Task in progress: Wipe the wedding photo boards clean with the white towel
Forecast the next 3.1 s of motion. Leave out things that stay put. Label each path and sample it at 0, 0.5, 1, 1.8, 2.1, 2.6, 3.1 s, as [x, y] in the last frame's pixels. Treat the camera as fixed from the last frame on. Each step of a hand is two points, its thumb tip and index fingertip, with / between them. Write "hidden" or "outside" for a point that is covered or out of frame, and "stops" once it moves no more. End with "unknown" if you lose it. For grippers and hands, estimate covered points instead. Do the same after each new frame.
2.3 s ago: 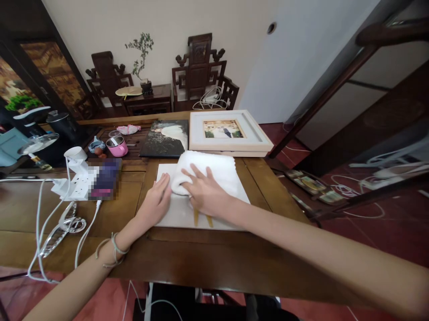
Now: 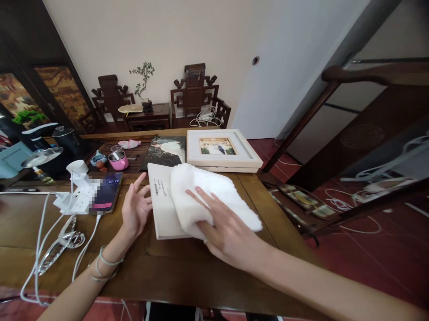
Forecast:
white towel: [211, 198] [301, 157] [290, 215] [238, 227] stops
white photo board with couple close-up: [176, 203] [225, 171] [205, 224] [148, 146] [150, 144] stops
dark photo board with bride in gown: [164, 151] [164, 151] [164, 151] [164, 151] [164, 151] [159, 163] [157, 178]
left hand: [135, 181]/[147, 173] [180, 213]/[182, 208] [165, 253]/[173, 228] [142, 158]/[144, 150] [153, 163]/[152, 156] [159, 168]/[157, 165] [151, 188]/[146, 187]
right hand: [207, 226]/[190, 226] [246, 163]/[252, 157] [255, 173]/[244, 179] [168, 168]/[150, 151] [173, 153]/[157, 144] [182, 153]/[161, 140] [181, 154]/[162, 142]

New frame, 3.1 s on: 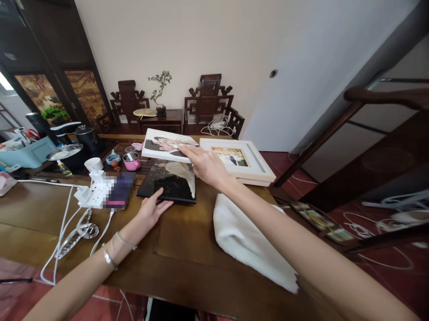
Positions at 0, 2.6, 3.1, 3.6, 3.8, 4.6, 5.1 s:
white towel: [249, 239] [249, 239] [249, 239] [262, 211] [268, 207] [253, 202] [300, 207]
white photo board with couple close-up: [170, 146] [179, 160] stops
dark photo board with bride in gown: [169, 181] [169, 227] [171, 233] [173, 240] [178, 239] [209, 225] [210, 215]
left hand: [164, 190]/[159, 188] [157, 269]/[147, 274] unknown

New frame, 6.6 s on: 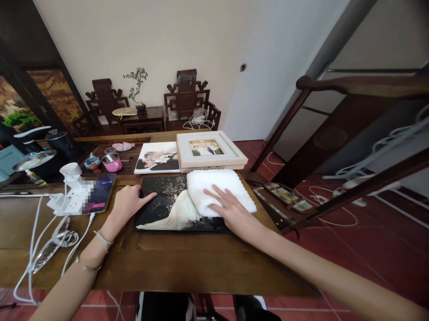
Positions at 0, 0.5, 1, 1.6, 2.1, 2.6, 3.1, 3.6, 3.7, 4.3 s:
white towel: [219, 189] [219, 189] [218, 180] [223, 206] [221, 195] [218, 191] [225, 210] [212, 186] [211, 183] [209, 201]
dark photo board with bride in gown: [182, 203] [183, 205] [189, 204] [183, 201] [184, 203] [185, 204] [183, 202] [187, 205] [188, 206] [172, 203]
left hand: [156, 193]/[139, 198] [156, 196]/[143, 188] [165, 203]/[161, 188] [167, 204]/[161, 186] [163, 200]/[159, 185] [160, 198]/[161, 185] [156, 195]/[160, 185] stops
right hand: [234, 213]/[207, 209] [235, 209]/[208, 206] [229, 200]/[204, 197] [247, 234]/[220, 236] [238, 221]/[214, 220] [234, 214]/[210, 213] [238, 237]/[218, 240] [228, 208]/[205, 206] [226, 203]/[203, 201] [227, 226]/[201, 225]

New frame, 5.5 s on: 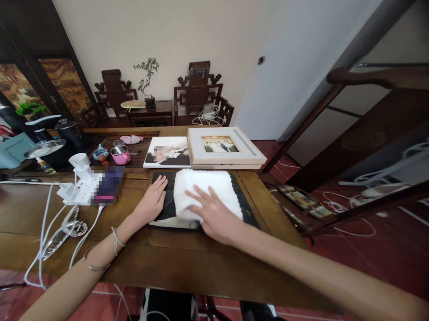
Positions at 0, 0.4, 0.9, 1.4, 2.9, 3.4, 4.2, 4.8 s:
white towel: [205, 193] [198, 189] [204, 208] [209, 184] hidden [242, 224] [243, 203] [233, 178]
dark photo board with bride in gown: [170, 202] [167, 207] [199, 177] [190, 212] [203, 203] [194, 195] [195, 199] [202, 201]
right hand: [209, 220]/[186, 212] [204, 222]/[180, 213] [204, 240]/[182, 233] [209, 206]/[187, 195] unknown

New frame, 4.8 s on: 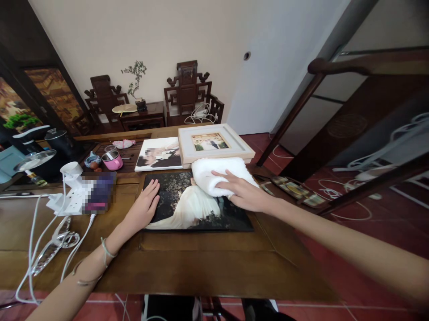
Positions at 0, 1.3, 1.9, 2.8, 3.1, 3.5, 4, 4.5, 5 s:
white towel: [221, 176] [205, 213] [198, 215] [198, 225] [194, 192] [182, 200] [194, 197] [161, 177] [223, 181]
dark photo board with bride in gown: [193, 202] [188, 181] [194, 180] [196, 182] [231, 200] [220, 199] [181, 221] [194, 204] [194, 203]
left hand: [159, 196]/[162, 184] [159, 196]/[163, 185] [158, 197]/[163, 185] [158, 197]/[163, 185] [158, 197]/[162, 185] [151, 187]/[157, 181] [160, 196]/[162, 186] stops
right hand: [237, 198]/[213, 194] [206, 246]/[190, 243] [191, 252]/[177, 244] [189, 266]/[175, 260] [185, 219]/[172, 210] [173, 231]/[162, 225] [193, 216]/[183, 218] [151, 174]/[146, 173] [220, 186]/[212, 185]

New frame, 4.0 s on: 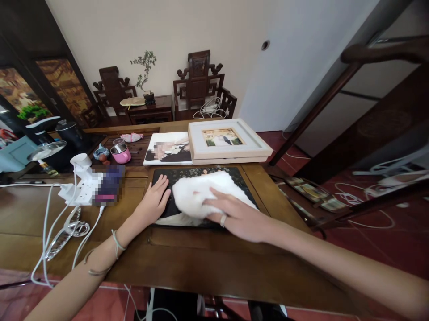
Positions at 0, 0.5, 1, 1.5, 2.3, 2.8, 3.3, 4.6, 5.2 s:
white towel: [208, 193] [172, 171] [239, 178] [243, 183] [244, 196] [238, 180] [232, 187] [218, 215] [205, 179]
dark photo board with bride in gown: [191, 217] [205, 200] [205, 200] [205, 200] [195, 195] [199, 197] [191, 198] [204, 176] [194, 211]
right hand: [206, 213]/[194, 214] [162, 167]/[156, 166] [236, 183]/[225, 182] [264, 210]/[236, 204] [271, 226]/[239, 226] [258, 209]/[227, 205] [249, 213]/[218, 209] [232, 249]/[199, 244] [210, 202]/[184, 194]

